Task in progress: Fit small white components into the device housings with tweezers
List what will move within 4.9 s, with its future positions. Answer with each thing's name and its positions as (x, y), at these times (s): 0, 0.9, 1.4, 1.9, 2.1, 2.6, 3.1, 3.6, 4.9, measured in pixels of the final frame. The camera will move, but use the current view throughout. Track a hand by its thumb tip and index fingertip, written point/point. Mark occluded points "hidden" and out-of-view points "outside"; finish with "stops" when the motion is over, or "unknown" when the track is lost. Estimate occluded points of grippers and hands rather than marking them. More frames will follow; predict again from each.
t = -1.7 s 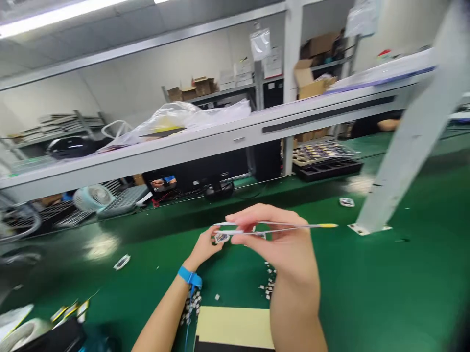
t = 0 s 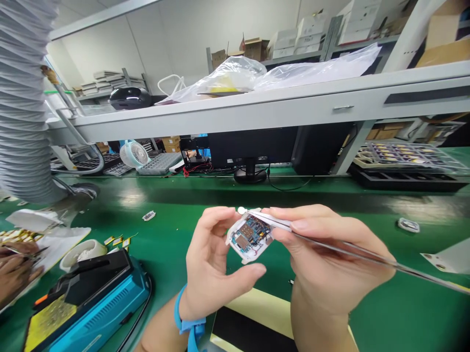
metal tweezers with white tips: (345, 251) (324, 259) (301, 253) (303, 265) (321, 266) (348, 264) (343, 248) (328, 237) (334, 275)
white device housing with circuit board: (250, 237) (245, 242) (247, 234) (239, 220) (236, 219) (249, 235) (243, 230) (238, 228) (245, 243)
left hand: (258, 262)/(234, 210) (258, 250)/(250, 221) (240, 244)/(238, 215) (240, 237)/(241, 231) (237, 235)/(235, 235) (252, 259)/(244, 262) (246, 253)/(233, 237) (243, 250)/(231, 244) (256, 270)/(239, 250)
right hand: (272, 231)/(297, 228) (265, 246)/(284, 244) (263, 243)/(271, 237) (251, 252)/(242, 255) (255, 253)/(254, 249) (266, 260)/(274, 255) (265, 256)/(280, 245) (266, 253)/(284, 238) (281, 265)/(290, 268)

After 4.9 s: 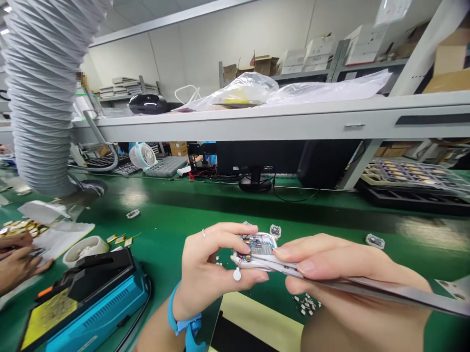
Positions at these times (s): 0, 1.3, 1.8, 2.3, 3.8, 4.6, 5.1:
metal tweezers with white tips: (352, 285) (319, 284) (318, 288) (317, 292) hidden hidden hidden
white device housing with circuit board: (256, 249) (254, 255) (257, 256) (257, 257) hidden (181, 224) (181, 224)
white device housing with circuit board: hidden hidden hidden hidden (213, 232) (213, 232) (222, 224)
left hand: (267, 278)/(251, 255) (269, 284)/(250, 257) (270, 289)/(251, 257) (270, 287)/(251, 251) (201, 211)/(199, 211) (214, 230)/(213, 225) (228, 228)/(226, 217)
right hand: (296, 272)/(309, 274) (307, 291)/(293, 282) unknown

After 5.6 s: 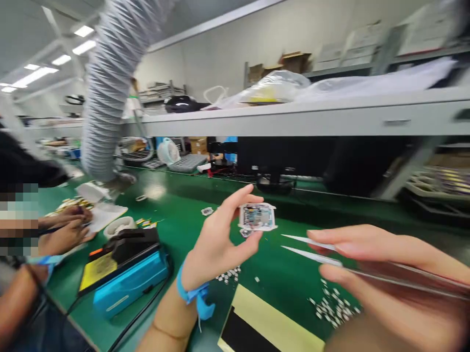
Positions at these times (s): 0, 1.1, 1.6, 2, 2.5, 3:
metal tweezers with white tips: (375, 266) (397, 310) hidden hidden hidden hidden
white device housing with circuit board: (257, 217) (279, 248) (282, 256) (285, 264) (283, 274) (288, 277)
left hand: (259, 231)/(255, 184) (279, 271)/(271, 277) (280, 278)/(266, 289) (286, 292)/(282, 294) (301, 315)/(280, 280) (307, 322)/(280, 283)
right hand: (326, 260)/(343, 254) (339, 294)/(344, 283) unknown

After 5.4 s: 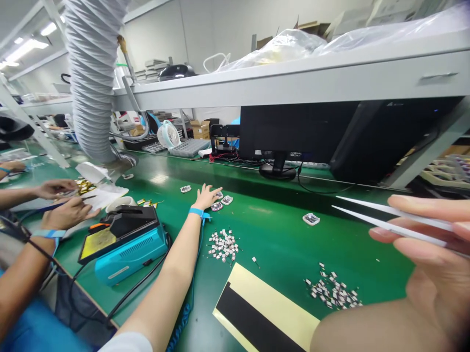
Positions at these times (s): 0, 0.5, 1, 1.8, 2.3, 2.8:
metal tweezers with white tips: hidden hidden (438, 238) (411, 273) (394, 300) hidden
white device housing with circuit board: hidden hidden (249, 174) (285, 222) (285, 218) (291, 230)
left hand: (218, 196)/(216, 191) (219, 196)/(217, 191) (249, 186)/(244, 162) (284, 242)/(292, 204) (284, 236)/(274, 233) (293, 262)/(272, 248)

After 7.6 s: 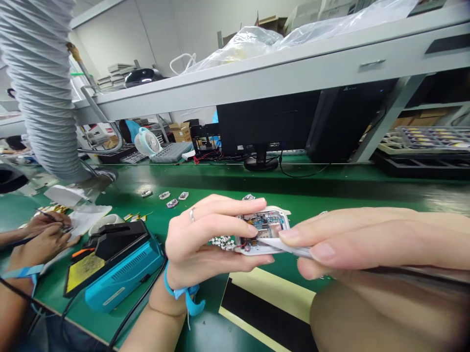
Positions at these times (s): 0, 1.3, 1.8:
white device housing with circuit board: (262, 230) (177, 196) (177, 196)
left hand: (271, 256)/(260, 234) (184, 199)/(178, 197) (188, 200)/(184, 199)

